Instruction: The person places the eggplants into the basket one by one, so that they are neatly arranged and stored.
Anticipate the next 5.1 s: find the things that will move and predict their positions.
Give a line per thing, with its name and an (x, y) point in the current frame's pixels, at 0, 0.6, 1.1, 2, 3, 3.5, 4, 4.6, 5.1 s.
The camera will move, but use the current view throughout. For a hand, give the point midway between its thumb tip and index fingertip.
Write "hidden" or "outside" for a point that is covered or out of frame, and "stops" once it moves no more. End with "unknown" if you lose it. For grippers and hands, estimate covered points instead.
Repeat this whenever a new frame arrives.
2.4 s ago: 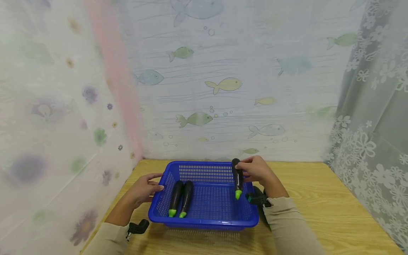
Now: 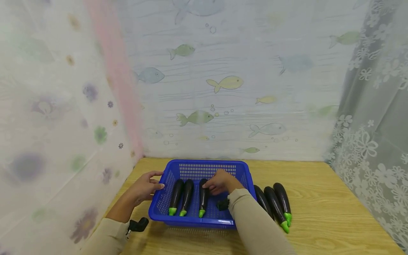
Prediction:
right hand: (204, 185) (200, 187) (199, 186) (203, 179) (210, 168) (226, 165) (247, 168) (277, 175) (287, 184)

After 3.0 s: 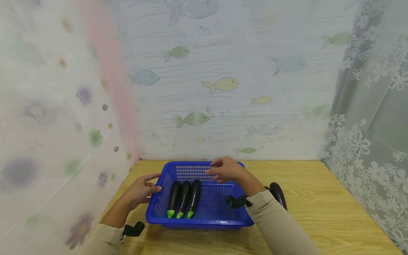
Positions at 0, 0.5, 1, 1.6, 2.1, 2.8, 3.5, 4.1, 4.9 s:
right hand: (207, 169) (222, 166) (243, 168) (273, 175) (284, 183) (283, 188) (281, 190) stops

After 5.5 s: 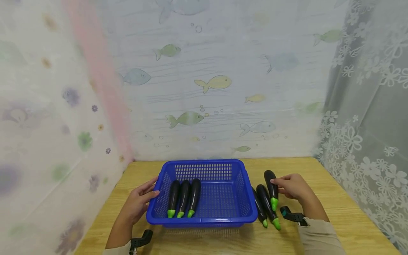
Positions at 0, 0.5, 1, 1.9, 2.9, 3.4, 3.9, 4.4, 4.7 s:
dark purple eggplant with green stem: (272, 189) (260, 174) (246, 170) (223, 176) (209, 190) (210, 196) (207, 196) stops
right hand: (271, 181) (260, 167) (246, 162) (224, 168) (210, 182) (210, 187) (209, 187) (208, 188) (207, 190)

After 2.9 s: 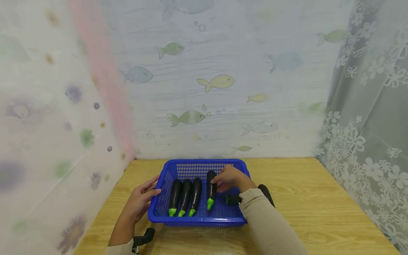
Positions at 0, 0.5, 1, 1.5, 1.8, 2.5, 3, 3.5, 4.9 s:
dark purple eggplant with green stem: (211, 189) (211, 195) (209, 195) stops
right hand: (212, 182) (212, 187) (211, 186) (210, 188) (209, 189) (209, 185) (210, 182) (210, 174) (261, 172)

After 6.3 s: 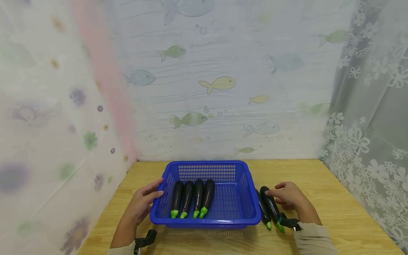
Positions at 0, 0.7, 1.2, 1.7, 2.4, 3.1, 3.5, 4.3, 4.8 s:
dark purple eggplant with green stem: (271, 207) (271, 207) (274, 207) (278, 207) (280, 206) (280, 201) (280, 193) (280, 187) (278, 180)
right hand: (269, 190) (267, 193) (270, 194) (271, 195) (274, 199) (274, 188) (276, 179) (275, 168) (273, 163)

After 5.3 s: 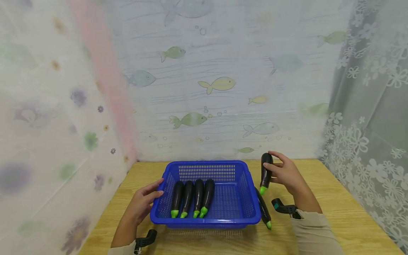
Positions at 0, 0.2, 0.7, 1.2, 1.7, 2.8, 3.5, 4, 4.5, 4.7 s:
dark purple eggplant with green stem: (266, 174) (260, 171) (245, 173) (234, 179) (225, 185) (221, 196) (219, 197) stops
right hand: (264, 157) (259, 155) (243, 158) (230, 164) (222, 170) (219, 183) (219, 185) (219, 185) stops

